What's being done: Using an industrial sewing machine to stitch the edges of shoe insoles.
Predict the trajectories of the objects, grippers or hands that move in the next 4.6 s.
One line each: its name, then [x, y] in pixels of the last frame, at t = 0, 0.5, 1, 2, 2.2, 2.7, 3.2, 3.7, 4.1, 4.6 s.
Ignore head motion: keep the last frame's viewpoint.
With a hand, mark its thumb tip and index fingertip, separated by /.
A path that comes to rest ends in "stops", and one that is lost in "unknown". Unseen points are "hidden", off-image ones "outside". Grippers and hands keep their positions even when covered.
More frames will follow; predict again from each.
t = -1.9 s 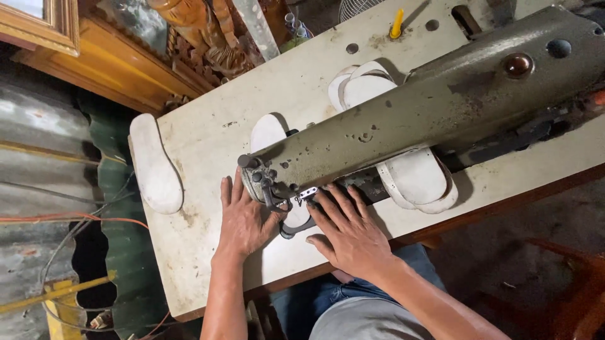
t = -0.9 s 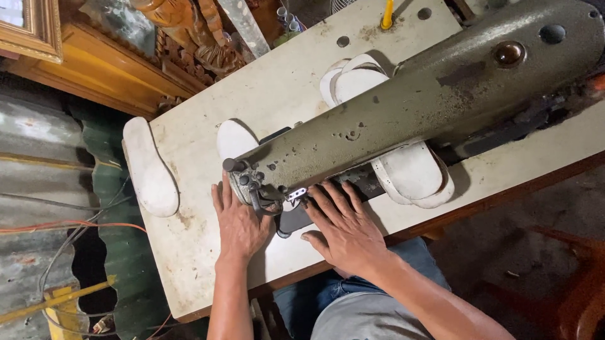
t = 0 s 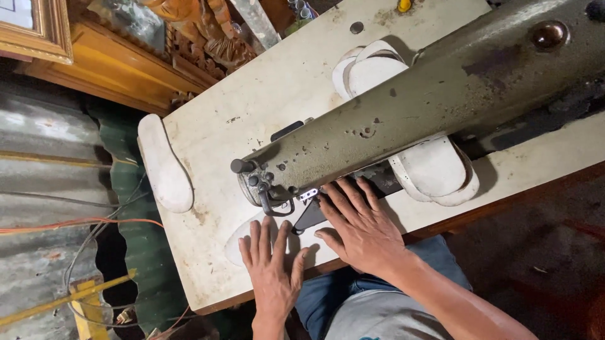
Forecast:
white shoe insole: [263, 229] [298, 237] [319, 244] [308, 236] [307, 234] [305, 228] [301, 220] [301, 213] [300, 206] [297, 195]
left hand: [307, 250]/[287, 223] [323, 266]/[301, 239] [356, 296]/[330, 255] [326, 291]/[310, 251] [319, 288]/[306, 253] [316, 283]/[302, 250] [313, 276]/[298, 246] [315, 269]/[298, 241] [313, 265]/[297, 236] [313, 257]/[296, 231]

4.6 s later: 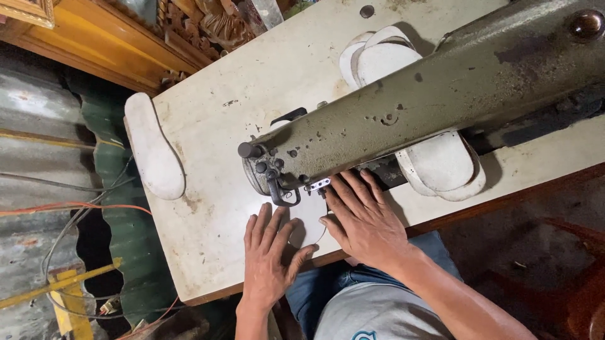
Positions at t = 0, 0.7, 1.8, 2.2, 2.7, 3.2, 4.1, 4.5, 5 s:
white shoe insole: [299, 184] [294, 178] [288, 166] [284, 162] [277, 162] [268, 161] [254, 189] [261, 204] [296, 226]
left hand: [314, 248]/[297, 221] [308, 241]/[292, 213] [309, 225]/[287, 204] [306, 218]/[286, 198] [312, 219]/[289, 198] [304, 210]/[288, 199] [303, 214]/[289, 197] [283, 220]/[258, 191] [308, 258]/[289, 235]

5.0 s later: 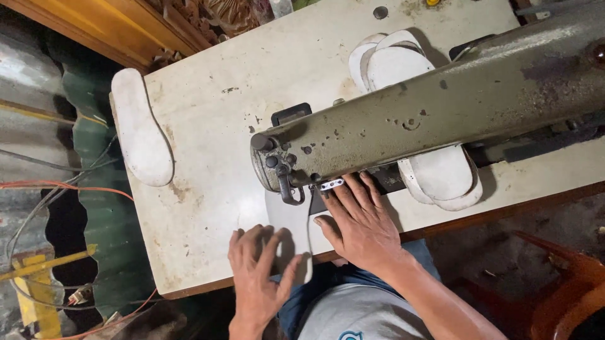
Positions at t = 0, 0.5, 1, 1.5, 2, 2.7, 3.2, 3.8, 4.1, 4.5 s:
white shoe insole: [290, 225] [300, 222] [303, 211] [301, 201] [297, 182] [293, 167] [289, 156] [288, 144] [285, 138] [273, 136]
left hand: [300, 258]/[282, 233] [323, 281]/[299, 243] [325, 269]/[304, 237] [321, 260]/[298, 228] [317, 247]/[295, 219] [316, 233]/[295, 211] [308, 222]/[288, 203] [298, 214]/[284, 184] [296, 208]/[282, 171] [295, 204]/[276, 164]
right hand: [317, 221]/[323, 193] [322, 217]/[316, 190] [328, 216]/[316, 190] [328, 214]/[316, 190] [329, 214]/[316, 190] [331, 211]/[321, 194] stops

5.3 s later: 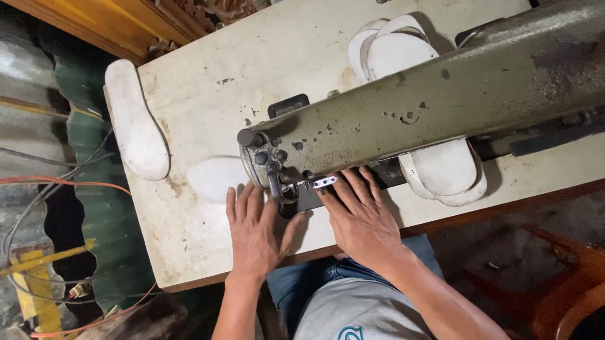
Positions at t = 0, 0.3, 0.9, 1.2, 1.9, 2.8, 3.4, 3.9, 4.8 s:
white shoe insole: [241, 182] [252, 214] [301, 227] [302, 224] [297, 212] [292, 193] [286, 178] [283, 172] [279, 159]
left hand: [304, 217]/[279, 198] [311, 224]/[287, 202] [332, 248]/[319, 219] [327, 262]/[305, 224] [305, 270]/[287, 228] [294, 255]/[278, 220] [295, 245]/[278, 212] [296, 239]/[278, 207] [296, 225]/[275, 196]

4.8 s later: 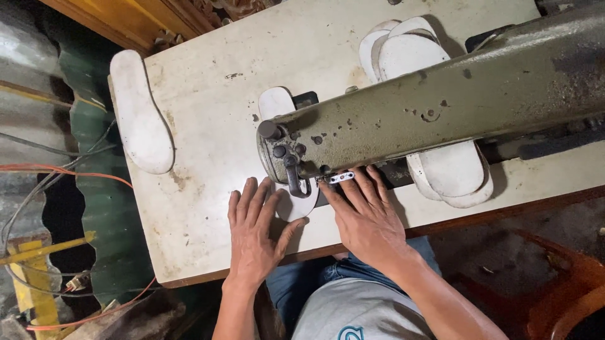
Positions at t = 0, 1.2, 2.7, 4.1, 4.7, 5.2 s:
white shoe insole: [287, 155] [279, 145] [260, 146] [247, 176] [253, 199] [288, 218]
left hand: [302, 222]/[283, 192] [297, 211]/[282, 187] [309, 198]/[282, 189] [303, 207]/[280, 184] [301, 222]/[286, 197] [310, 255]/[291, 231]

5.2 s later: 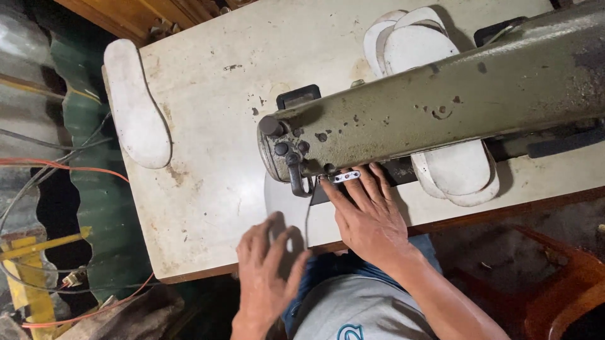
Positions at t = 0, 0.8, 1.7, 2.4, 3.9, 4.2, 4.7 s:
white shoe insole: [287, 215] [301, 216] [310, 203] [309, 191] [296, 151] [295, 147] [293, 139]
left hand: [310, 253]/[291, 228] [324, 273]/[306, 236] [339, 262]/[313, 229] [330, 247]/[309, 216] [315, 223]/[297, 196] [311, 218]/[293, 195] [310, 211]/[293, 185]

